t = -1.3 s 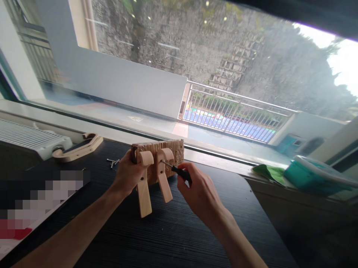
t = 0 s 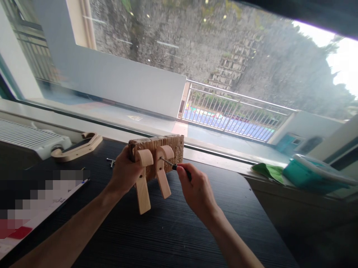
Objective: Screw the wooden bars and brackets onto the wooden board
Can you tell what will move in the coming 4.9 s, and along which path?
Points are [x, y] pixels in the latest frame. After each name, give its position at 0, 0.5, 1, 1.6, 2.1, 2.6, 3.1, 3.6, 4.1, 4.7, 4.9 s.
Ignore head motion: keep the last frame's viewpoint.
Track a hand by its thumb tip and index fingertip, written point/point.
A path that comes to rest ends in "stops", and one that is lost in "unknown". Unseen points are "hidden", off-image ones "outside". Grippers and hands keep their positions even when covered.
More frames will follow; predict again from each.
brown board with two wooden hooks attached: [158, 159] [160, 162] [158, 161] [158, 160] [159, 161] [160, 162] [160, 162] [159, 162] [159, 161] [165, 182] [168, 198]
black-handled screwdriver: [175, 167] [175, 166] [175, 168] [174, 169] [174, 169] [174, 166] [177, 168] [174, 169] [172, 170] [193, 173] [202, 177]
left hand: [148, 159]/[142, 152] [151, 160]/[145, 154] [150, 159]/[143, 153] [148, 159]/[142, 153] [150, 160]/[144, 154] [152, 159]/[145, 155] [150, 161]/[144, 154] [150, 162]/[145, 154] [150, 162]/[144, 154] [157, 161]/[159, 166] [160, 166]/[161, 169]
right hand: [179, 169]/[175, 169] [180, 171]/[175, 166] [180, 176]/[178, 167] [177, 171]/[175, 175] [176, 173]/[174, 169] [179, 173]/[174, 167] [180, 171]/[178, 168] [177, 173]/[173, 169] [177, 176]/[172, 170] [194, 173]/[191, 183] [197, 179]/[199, 179]

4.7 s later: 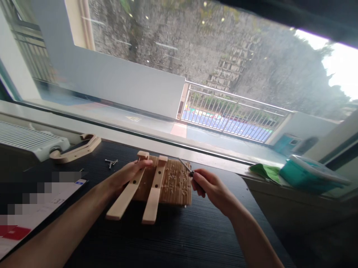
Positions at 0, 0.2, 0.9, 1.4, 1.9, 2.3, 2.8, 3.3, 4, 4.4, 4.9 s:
brown board with two wooden hooks attached: [163, 183] [167, 199] [159, 225] [160, 224] [154, 226] stops
black-handled screwdriver: [191, 173] [201, 177] [194, 190] [188, 194] [185, 187] [173, 188] [165, 191] [164, 190] [163, 188] [167, 185] [166, 189]
left hand: [156, 162]/[157, 167] [158, 167]/[159, 170] [135, 149]/[137, 151] [161, 198]/[168, 189] [165, 197]/[165, 201] [162, 197]/[164, 201] [156, 196]/[156, 201] [156, 197]/[159, 201] [156, 195]/[156, 203] [158, 194]/[157, 203] [159, 195]/[158, 202]
right hand: [192, 174]/[189, 183] [196, 180]/[197, 179] [185, 195]/[183, 189] [182, 202]/[178, 193] [190, 189]/[183, 189] [178, 189]/[176, 195] [174, 188]/[174, 196] [169, 189]/[164, 192] [169, 183]/[167, 191] [164, 181]/[170, 179] [168, 179]/[177, 188]

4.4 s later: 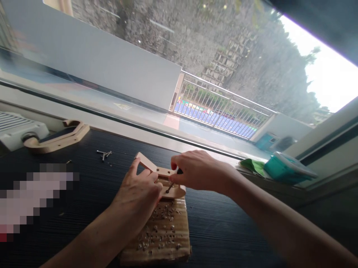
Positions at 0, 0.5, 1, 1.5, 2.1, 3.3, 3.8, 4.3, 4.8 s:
right hand: [171, 175]/[175, 173] [175, 173]/[183, 182] [182, 176]/[182, 181] [188, 178]/[183, 183] [185, 178]/[181, 182] [184, 177]/[180, 181] [182, 179]/[180, 178] [179, 171]/[186, 177] [179, 169]/[181, 175]

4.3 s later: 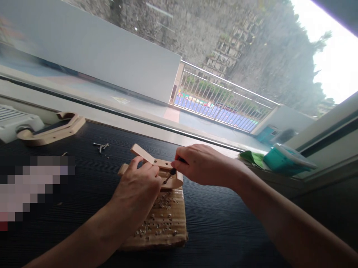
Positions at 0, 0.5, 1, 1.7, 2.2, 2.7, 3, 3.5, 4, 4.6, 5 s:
black-handled screwdriver: [173, 172] [171, 170] [172, 173] [193, 176] [186, 188] [184, 192] [183, 192] [183, 192] [195, 187] [199, 171] [197, 174]
left hand: [159, 180]/[159, 188] [162, 179]/[165, 186] [161, 180]/[164, 186] [144, 177]/[153, 161] [144, 179]/[153, 164] [143, 181]/[151, 154] [144, 180]/[151, 154] [143, 181]/[153, 158] [141, 166]/[141, 157] [88, 147]/[89, 149] [103, 149]/[94, 153]
right hand: [175, 162]/[182, 168] [174, 160]/[177, 165] [176, 169]/[180, 175] [186, 180]/[190, 172] [177, 190]/[175, 182] [180, 192]/[173, 183] [180, 193]/[175, 186] [178, 193]/[175, 186] [183, 190]/[179, 178] [196, 172]/[195, 169] [197, 176]/[193, 173]

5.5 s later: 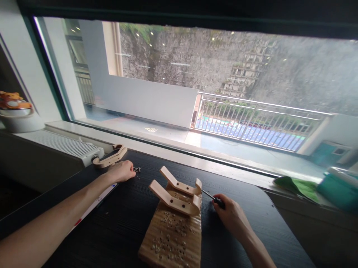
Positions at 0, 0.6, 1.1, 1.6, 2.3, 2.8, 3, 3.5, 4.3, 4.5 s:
small metal screw: [136, 170] [152, 183] [172, 200] hidden hidden hidden hidden hidden [171, 201] [171, 201]
left hand: [134, 173]/[131, 175] [166, 182]/[167, 186] [174, 196]/[173, 205] [173, 197]/[174, 206] [176, 197]/[178, 204] [177, 197]/[175, 207] [176, 198]/[176, 206] [178, 197]/[175, 207] [114, 175]/[112, 173] [119, 174]/[117, 174]

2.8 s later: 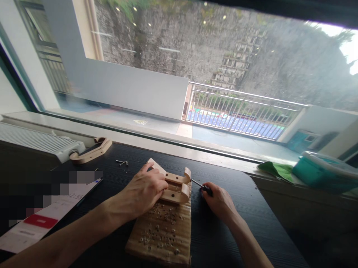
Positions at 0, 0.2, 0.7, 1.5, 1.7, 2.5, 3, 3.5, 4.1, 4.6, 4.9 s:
small metal screw: hidden hidden hidden [118, 161] [118, 161] [118, 160] [117, 161] [92, 181] stops
left hand: [165, 189]/[164, 198] [164, 190]/[164, 198] [166, 189]/[164, 199] [95, 170]/[93, 169] [102, 169]/[99, 169] [115, 162]/[114, 164] [115, 162]/[117, 163] [102, 173]/[101, 175] [86, 175]/[86, 177] [105, 175]/[97, 177] [117, 170]/[115, 172]

